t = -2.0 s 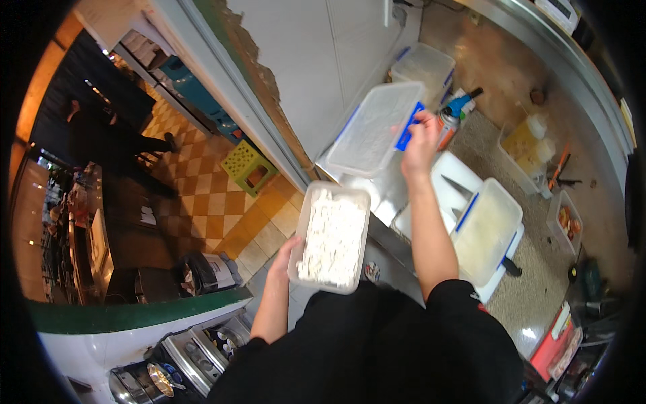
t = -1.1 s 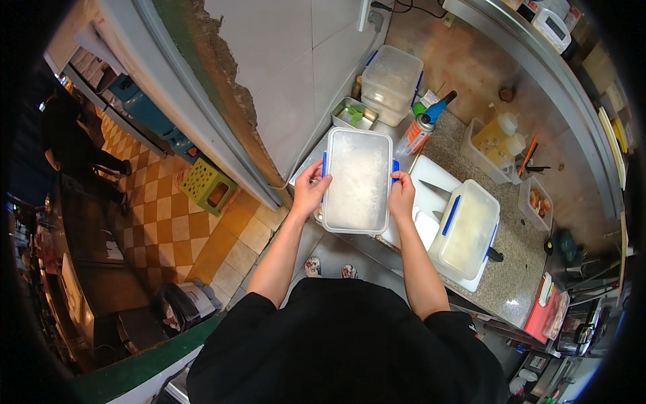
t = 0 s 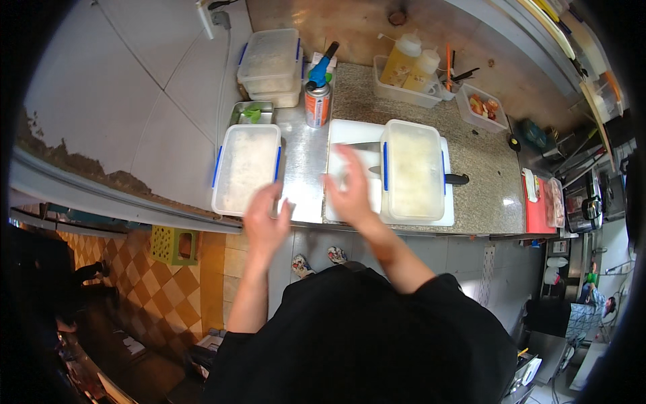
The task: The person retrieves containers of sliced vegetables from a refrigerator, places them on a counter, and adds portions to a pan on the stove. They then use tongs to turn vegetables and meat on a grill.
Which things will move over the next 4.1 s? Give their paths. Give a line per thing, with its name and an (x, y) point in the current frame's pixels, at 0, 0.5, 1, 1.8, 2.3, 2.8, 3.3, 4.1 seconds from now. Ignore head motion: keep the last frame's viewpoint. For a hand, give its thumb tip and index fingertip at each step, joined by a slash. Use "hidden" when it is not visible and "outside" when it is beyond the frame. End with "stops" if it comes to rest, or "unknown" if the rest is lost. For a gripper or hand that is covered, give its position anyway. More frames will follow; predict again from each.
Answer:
clear tub of chopped cabbage: (413, 174) (416, 174) (417, 177) (293, 272) outside outside outside outside
clear lid with blue clips (cabbage tub): (413, 170) (420, 170) (324, 160) (251, 218) hidden hidden hidden hidden
left hand: (282, 196)/(275, 182) (399, 201)/(392, 170) (306, 205)/(299, 187) (318, 331)/(283, 303) outside outside outside outside
right hand: (330, 172)/(341, 149) (447, 178)/(445, 177) (442, 202)/(444, 202) (347, 259)/(347, 257) outside outside outside outside

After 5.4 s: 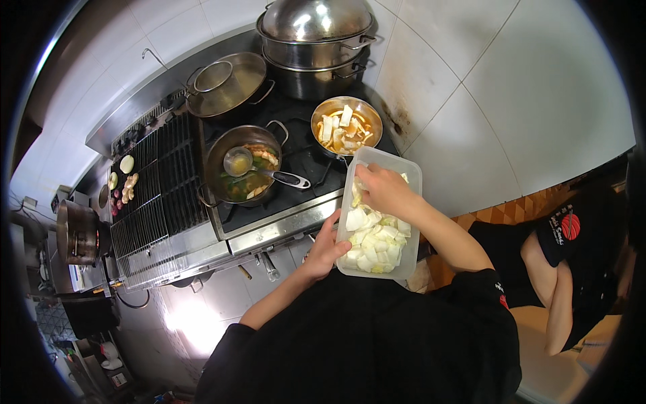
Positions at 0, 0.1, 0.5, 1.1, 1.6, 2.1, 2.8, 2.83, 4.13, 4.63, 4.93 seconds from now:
clear tub of chopped cabbage: (380, 216) (377, 216) (371, 219) (365, 220) (371, 222) (374, 258) (405, 342) (409, 353) outside outside outside
handful of cabbage pieces: (358, 188) (358, 189) (387, 131) (347, 138) (347, 138) (347, 138) hidden hidden hidden hidden hidden
left hand: (349, 242)/(344, 211) (348, 243)/(343, 211) (338, 245)/(338, 214) (332, 253)/(330, 218) (336, 247)/(338, 216) (333, 279)/(342, 242) (392, 319)/(403, 319) (399, 331)/(408, 331) outside outside outside
right hand: (366, 192)/(360, 175) (369, 191)/(362, 177) (383, 131)/(373, 117) (369, 150)/(366, 146) (390, 201)/(377, 180) (366, 133)/(365, 119) outside outside outside outside outside

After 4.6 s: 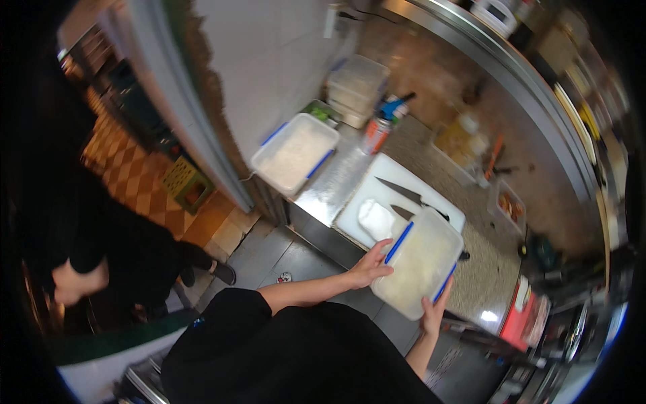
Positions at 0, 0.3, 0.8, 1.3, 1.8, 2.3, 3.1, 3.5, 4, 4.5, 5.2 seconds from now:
clear tub of chopped cabbage: (416, 266) (390, 244) (330, 207) (289, 144) (289, 144) (289, 144) hidden hidden hidden hidden hidden
clear lid with blue clips (cabbage tub): (419, 263) (391, 242) (329, 204) (288, 138) (288, 138) (288, 138) hidden hidden hidden hidden hidden
left hand: (390, 270)/(390, 239) (356, 260)/(344, 212) (283, 230)/(279, 199) (255, 309)/(251, 311) (266, 313)/(262, 310) (282, 332)/(280, 328) outside (339, 369)/(343, 366) (314, 401)/(316, 399) (295, 390)/(299, 383) outside/(350, 403)
right hand: (424, 297)/(449, 275) (410, 281)/(418, 257) (360, 235)/(367, 207) (306, 207)/(318, 191) (398, 317)/(398, 319) (310, 237)/(310, 239) (151, 389)/(154, 380) outside outside (212, 348)/(218, 347) outside/(301, 403)

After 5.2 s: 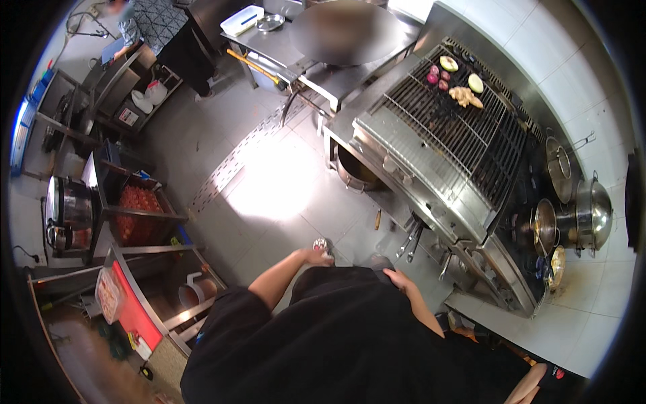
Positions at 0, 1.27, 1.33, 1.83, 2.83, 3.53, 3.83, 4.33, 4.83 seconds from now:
metal tongs: hidden hidden hidden (308, 133) (482, 100) (477, 83) (485, 102) (474, 114) (476, 131)
white onion half: (475, 83) (475, 83) (475, 83) (475, 83) (475, 83) (470, 69) stops
left hand: (335, 266)/(333, 265) (237, 239)/(240, 242) (227, 231)/(229, 234) (219, 158)/(219, 163) (290, 151)/(289, 151) (296, 150)/(294, 149) (289, 156)/(290, 157) (303, 140)/(302, 140) (283, 168)/(287, 165)
right hand: (385, 270)/(387, 269) (323, 121)/(325, 133) (324, 125)/(323, 135) (316, 138)/(313, 144) (483, 114)/(491, 113) (487, 101)/(490, 97) (499, 120)/(501, 110) (483, 134)/(487, 130) (478, 137)/(470, 141)

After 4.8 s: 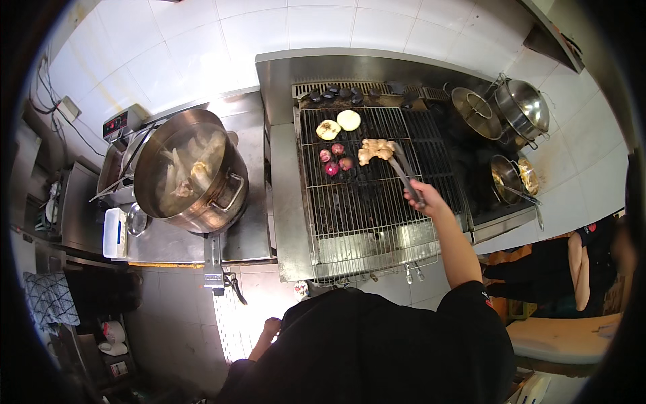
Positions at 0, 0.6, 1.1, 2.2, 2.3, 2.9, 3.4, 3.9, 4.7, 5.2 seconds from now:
metal tongs: (406, 176) (359, 184) (360, 192) (364, 199) (364, 199) (356, 185) (359, 190) (361, 167) (357, 151) (376, 163)
large purple shallot: (331, 169) (331, 169) (334, 173) (336, 193) (337, 191) (333, 181) (338, 181) (333, 176) stops
left hand: (281, 325)/(281, 319) (281, 314)/(279, 313) (279, 319)/(278, 319) (292, 328)/(292, 332) (293, 335)/(291, 341) (280, 299)/(277, 297) (275, 323)/(274, 322) (275, 305)/(273, 302) (280, 318)/(278, 317) (276, 310)/(274, 309)
right hand: (412, 181)/(408, 191) (378, 202)/(386, 187) (370, 197)/(369, 208) (383, 215)/(392, 202) (382, 213)/(391, 203) (375, 204)/(382, 191) (376, 209)/(385, 201) (379, 189)/(391, 178) (373, 161)/(379, 163) (393, 178)/(402, 167)

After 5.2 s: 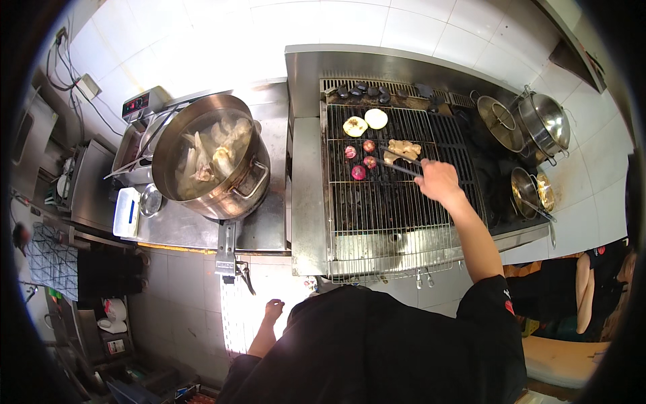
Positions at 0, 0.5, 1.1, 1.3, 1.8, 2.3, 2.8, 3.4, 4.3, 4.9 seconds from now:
metal tongs: (402, 163) (397, 180) (369, 155) (369, 156) (386, 154) (381, 157) (377, 157) (386, 176) (360, 196) (362, 206)
left hand: (283, 303)/(281, 302) (283, 302)/(281, 301) (286, 305)/(284, 305) (284, 303)/(283, 302) (291, 320)/(288, 316) (286, 303)/(284, 301) (287, 314)/(284, 312) (288, 313)/(285, 313) (288, 311)/(285, 310) (288, 302)/(285, 301)
right hand: (418, 179)/(427, 169) (407, 192)/(411, 198) (389, 172)/(397, 161) (387, 168)/(396, 167) (408, 167)/(414, 156) (403, 169)/(408, 154) (398, 171)/(404, 159) (407, 194)/(416, 179) (376, 202)/(359, 212) (377, 209)/(364, 221)

